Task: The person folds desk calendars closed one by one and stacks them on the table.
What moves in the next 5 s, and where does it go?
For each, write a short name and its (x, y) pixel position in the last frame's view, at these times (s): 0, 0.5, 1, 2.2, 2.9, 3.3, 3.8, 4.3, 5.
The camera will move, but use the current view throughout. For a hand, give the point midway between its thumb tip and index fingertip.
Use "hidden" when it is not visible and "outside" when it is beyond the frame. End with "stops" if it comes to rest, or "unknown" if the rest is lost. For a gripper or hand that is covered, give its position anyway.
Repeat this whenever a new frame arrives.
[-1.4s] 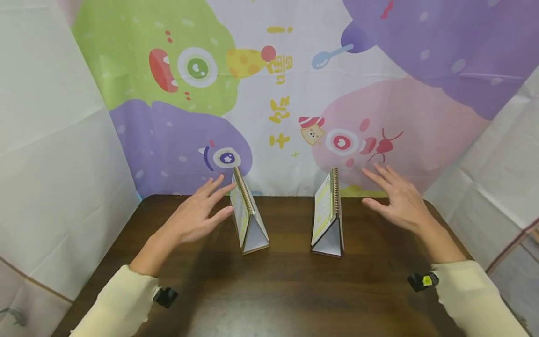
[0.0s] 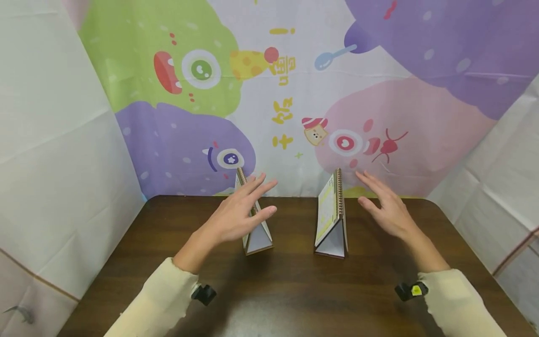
left hand: (274, 193) (283, 200) (289, 201) (303, 216) (305, 219) (307, 220) (309, 221) (312, 228) (314, 239)
right hand: (350, 185) (349, 184) (345, 185) (341, 195) (341, 200) (341, 193) (341, 186) (340, 179) (338, 174)

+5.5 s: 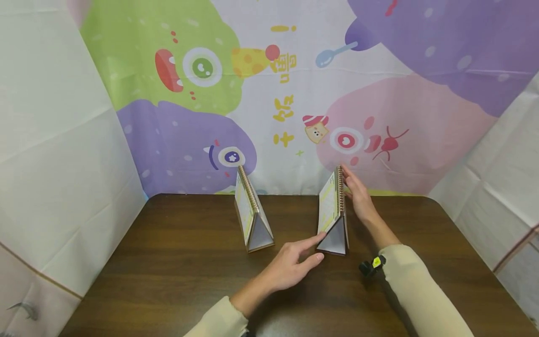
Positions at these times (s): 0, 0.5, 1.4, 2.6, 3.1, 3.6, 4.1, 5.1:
left hand: (319, 240) (321, 239) (319, 237) (315, 245) (313, 236) (310, 222) (312, 217) (325, 211)

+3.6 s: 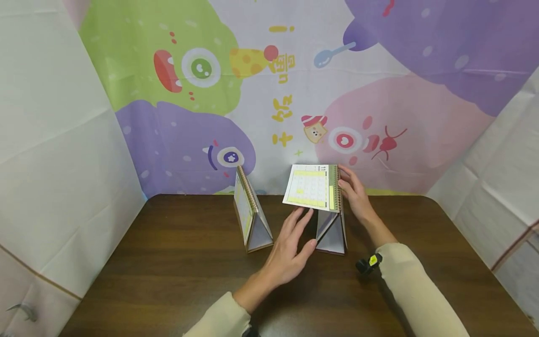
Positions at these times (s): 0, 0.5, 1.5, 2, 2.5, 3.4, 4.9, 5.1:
left hand: (309, 222) (311, 217) (324, 211) (330, 212) (337, 216) (338, 223) stops
right hand: (333, 173) (334, 173) (341, 163) (346, 154) (343, 149) (348, 138) (375, 146) (377, 147)

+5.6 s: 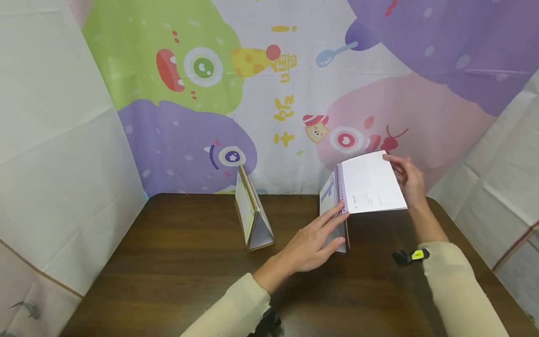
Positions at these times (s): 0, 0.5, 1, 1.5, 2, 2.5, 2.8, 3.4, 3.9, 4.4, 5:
left hand: (340, 224) (341, 224) (340, 224) (339, 224) (329, 228) (327, 239) (329, 241) (328, 242) (328, 239) (325, 235) (322, 235)
right hand: (385, 157) (379, 176) (358, 189) (356, 183) (350, 168) (341, 163) (338, 163) (332, 168) stops

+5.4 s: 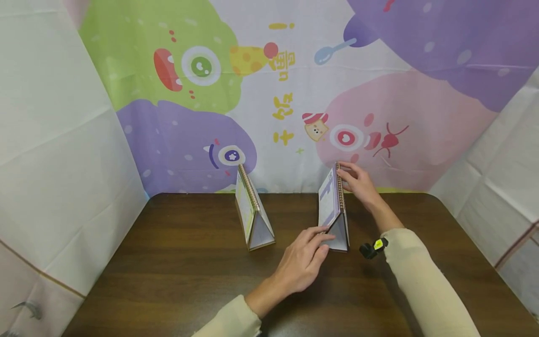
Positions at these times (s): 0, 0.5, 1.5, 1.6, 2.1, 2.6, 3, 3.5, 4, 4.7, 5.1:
left hand: (325, 238) (326, 236) (326, 232) (328, 233) (335, 231) (345, 231) (348, 228) (350, 232) (346, 238) stops
right hand: (332, 166) (332, 167) (332, 166) (332, 166) (333, 164) (339, 157) (342, 153) (347, 145) (348, 141) (359, 136) (364, 138)

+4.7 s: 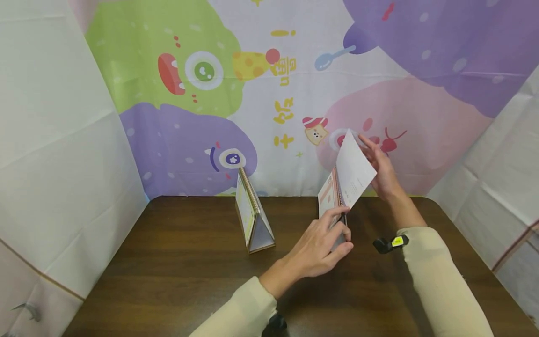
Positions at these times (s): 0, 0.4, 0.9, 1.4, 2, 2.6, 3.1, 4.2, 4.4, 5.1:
left hand: (343, 238) (343, 239) (343, 238) (345, 237) (344, 237) (331, 239) (329, 242) (330, 240) (329, 239) (326, 238)
right hand: (358, 140) (363, 142) (370, 156) (365, 172) (350, 185) (341, 171) (334, 165) (328, 169) stops

